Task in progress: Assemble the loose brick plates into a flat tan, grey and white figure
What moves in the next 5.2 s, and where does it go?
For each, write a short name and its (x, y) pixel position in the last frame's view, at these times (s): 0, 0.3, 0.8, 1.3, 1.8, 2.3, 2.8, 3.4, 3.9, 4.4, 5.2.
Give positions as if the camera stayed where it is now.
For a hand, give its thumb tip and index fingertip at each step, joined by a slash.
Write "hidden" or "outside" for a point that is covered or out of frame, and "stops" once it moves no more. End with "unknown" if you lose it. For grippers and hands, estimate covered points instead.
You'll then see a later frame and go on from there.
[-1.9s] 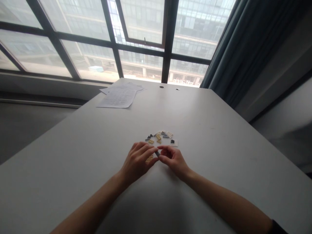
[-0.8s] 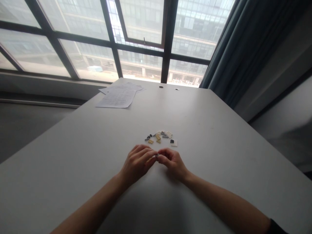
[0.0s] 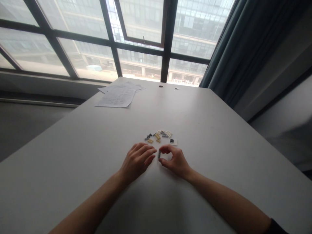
small tan brick plate: (157, 136) (157, 136) (157, 136) (157, 136) (157, 136) (157, 136) (157, 136) (157, 137) (158, 136) (152, 144) (153, 147)
left hand: (153, 156)/(156, 153) (147, 149)/(149, 146) (141, 144)/(142, 142) (141, 144)/(142, 143) (142, 144)/(143, 143) (143, 145)/(144, 144) (143, 145)/(144, 144) (144, 145)/(144, 144) (143, 145)/(144, 144) (149, 150)/(152, 143) (153, 153)/(153, 144)
right hand: (160, 160)/(159, 151) (163, 159)/(162, 151) (169, 137)/(168, 134) (166, 135)/(166, 135) (164, 133)/(164, 134) (166, 135)/(165, 136) (162, 137)/(158, 131) (160, 137)/(154, 134) (160, 137)/(155, 134) (155, 140)/(151, 141) (153, 153)/(151, 141)

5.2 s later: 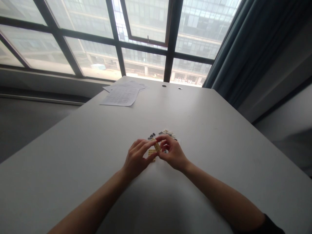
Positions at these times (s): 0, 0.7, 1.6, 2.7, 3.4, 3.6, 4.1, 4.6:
small tan brick plate: (157, 147) (153, 147) (161, 155) (157, 153) stops
left hand: (157, 152)/(157, 143) (155, 150)/(155, 142) (159, 157)/(163, 154) (152, 160)/(155, 150) (153, 161)/(156, 148) (154, 161)/(156, 149) (154, 159)/(155, 146) (152, 150)/(151, 144)
right hand: (157, 152)/(156, 140) (161, 145)/(161, 138) (171, 149)/(168, 147) (162, 160)/(157, 156) (164, 155)/(160, 150) (167, 148)/(164, 144) (166, 141)/(164, 136) (174, 135)/(170, 133)

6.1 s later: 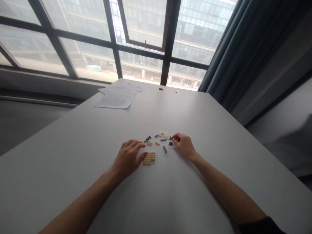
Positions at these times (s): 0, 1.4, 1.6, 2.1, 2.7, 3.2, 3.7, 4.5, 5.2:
narrow grey brick plate: (165, 150) (163, 148) (161, 154) (156, 156) stops
left hand: (146, 152)/(145, 147) (146, 153)/(147, 150) (148, 158)/(149, 154) (149, 163)/(155, 159) (147, 156)/(150, 147) (144, 149)/(144, 144) (142, 148)/(146, 144) (149, 144)/(148, 142) (158, 147)/(158, 144)
right hand: (173, 140)/(172, 139) (166, 144)/(164, 145) (160, 157)/(161, 152) (156, 162)/(157, 156) (173, 146)/(172, 141) (172, 146)/(170, 143) (173, 145)/(171, 143) (172, 144)/(170, 141) (165, 143)/(163, 144)

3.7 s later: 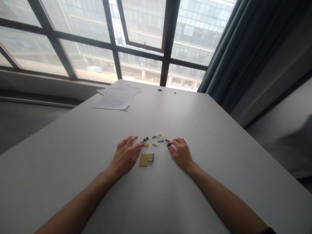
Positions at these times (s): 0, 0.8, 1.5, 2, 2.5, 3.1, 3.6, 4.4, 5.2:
narrow grey brick plate: (161, 141) (161, 141) (158, 145) (157, 149) (156, 152) (156, 158) stops
narrow grey brick plate: (167, 140) (167, 140) (167, 140) (167, 140) (167, 140) (167, 140) (167, 140) (167, 140) (158, 148)
left hand: (140, 149)/(144, 145) (147, 145)/(146, 144) (155, 149)/(155, 145) (157, 147)/(157, 147) (157, 147)/(156, 148) (149, 151)/(150, 150) (151, 156)/(151, 155) (148, 146)/(148, 146) (154, 148)/(156, 142)
right hand: (170, 146)/(168, 145) (170, 145)/(168, 142) (162, 145)/(160, 146) (158, 153)/(158, 147) (157, 156)/(156, 147) (157, 163)/(157, 155) (157, 161)/(156, 154) (171, 142)/(170, 137) (161, 147)/(160, 148)

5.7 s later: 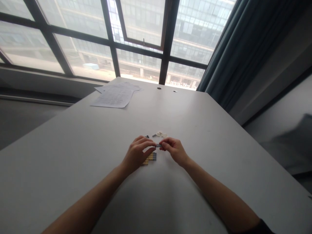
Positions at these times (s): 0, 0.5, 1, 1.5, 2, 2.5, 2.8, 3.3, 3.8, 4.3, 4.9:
narrow grey brick plate: (158, 146) (157, 147) (157, 149) (158, 149) (159, 155) stops
left hand: (156, 148)/(156, 147) (154, 145)/(155, 145) (155, 147)/(156, 145) (155, 148)/(156, 146) (154, 160)/(155, 154) (154, 160)/(155, 154) (154, 160)/(155, 155) (156, 159)/(157, 145) (143, 141)/(145, 137) (140, 141)/(144, 137) (142, 142)/(143, 142)
right hand: (162, 143)/(160, 144) (160, 146)/(158, 145) (157, 154)/(157, 144) (158, 154)/(158, 147) (160, 157)/(158, 152) (160, 160)/(158, 154) (160, 159)/(157, 154) (162, 154)/(160, 147) (180, 137)/(178, 134) (177, 139)/(176, 136) (176, 140)/(175, 137)

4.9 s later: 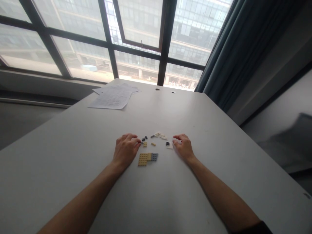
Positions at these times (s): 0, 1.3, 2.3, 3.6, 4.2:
narrow white brick plate: (170, 148) (155, 146) (154, 149) (159, 157) (159, 156)
left hand: (140, 143)/(141, 143) (151, 148)/(154, 147) (154, 147)/(152, 146) (151, 158)/(152, 158) (151, 158)/(152, 157)
right hand: (174, 140)/(173, 138) (158, 148)/(157, 150) (153, 154)/(153, 145) (159, 162)/(160, 154) (161, 157)/(161, 150)

